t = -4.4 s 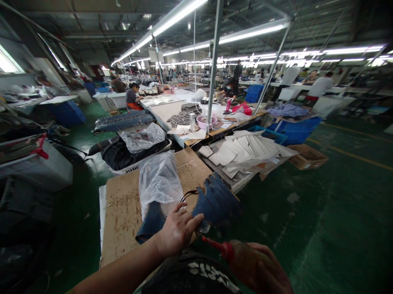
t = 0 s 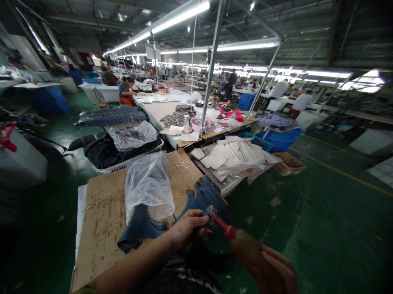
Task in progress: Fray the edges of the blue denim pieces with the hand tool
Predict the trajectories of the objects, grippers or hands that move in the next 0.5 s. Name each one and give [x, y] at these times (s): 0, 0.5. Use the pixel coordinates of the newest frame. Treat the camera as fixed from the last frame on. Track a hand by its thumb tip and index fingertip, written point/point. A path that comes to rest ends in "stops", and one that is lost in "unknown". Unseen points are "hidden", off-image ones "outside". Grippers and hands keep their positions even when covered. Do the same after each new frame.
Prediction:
amber squeeze bottle with red nozzle: [251, 253] [261, 259]
curved blue denim piece: [200, 249] [199, 225]
left hand: [211, 218]/[209, 221] [206, 227]/[212, 220]
right hand: [254, 266]/[262, 256] [268, 268]/[269, 252]

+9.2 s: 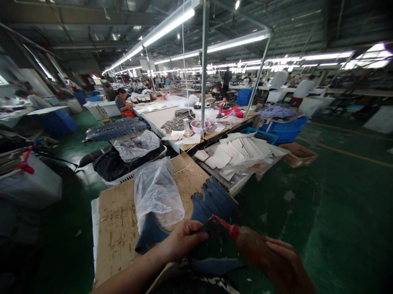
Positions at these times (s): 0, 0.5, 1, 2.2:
amber squeeze bottle with red nozzle: [255, 249] [255, 253] [254, 254] [273, 271]
curved blue denim piece: [198, 260] [179, 218] [183, 221] [205, 217]
left hand: [211, 235]/[211, 246] [199, 234]/[204, 225] [196, 237]/[202, 228] [208, 179]/[206, 183]
right hand: [264, 258]/[266, 245] [265, 257]/[264, 245] [264, 259]/[263, 248] [282, 260]/[262, 252]

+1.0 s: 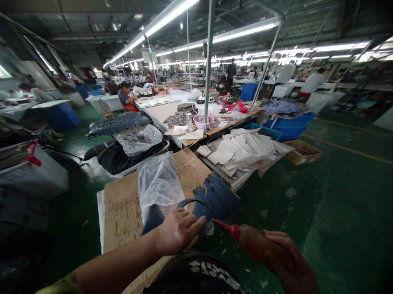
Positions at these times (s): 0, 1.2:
amber squeeze bottle with red nozzle: [257, 246] [275, 263]
curved blue denim piece: [187, 212] [208, 209]
left hand: [200, 228]/[206, 220] [212, 173]/[210, 177]
right hand: [266, 250]/[266, 240] [285, 252]/[265, 244]

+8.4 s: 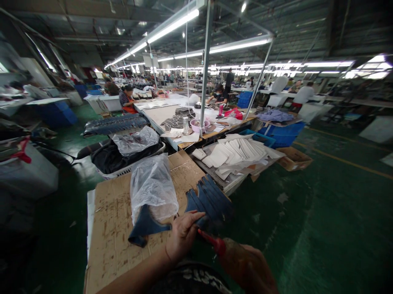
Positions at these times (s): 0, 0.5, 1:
amber squeeze bottle with red nozzle: [238, 261] [247, 265] [259, 264]
curved blue denim piece: [195, 227] [202, 246] [198, 229]
left hand: [196, 221]/[204, 216] [201, 237]/[209, 232] [215, 216]/[216, 216]
right hand: [249, 260]/[239, 246] [256, 266]/[245, 251] [266, 262]/[260, 242]

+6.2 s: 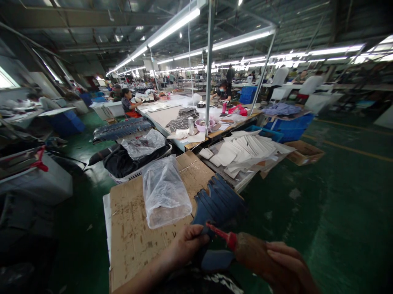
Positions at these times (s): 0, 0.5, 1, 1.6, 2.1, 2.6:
amber squeeze bottle with red nozzle: [255, 255] [252, 250] [255, 248] [257, 249] [255, 247] [249, 253]
curved blue denim piece: [204, 255] [201, 255] [183, 216] [188, 218] stops
left hand: [213, 238]/[215, 246] [210, 239]/[204, 250] [199, 230]/[207, 224] [197, 234]/[205, 225] [197, 232]/[204, 223] [194, 231]/[202, 222]
right hand: [266, 267]/[266, 256] [263, 262]/[263, 249] [266, 251]/[264, 240] [266, 251]/[264, 240] [264, 248]/[262, 238] [259, 250]/[255, 240]

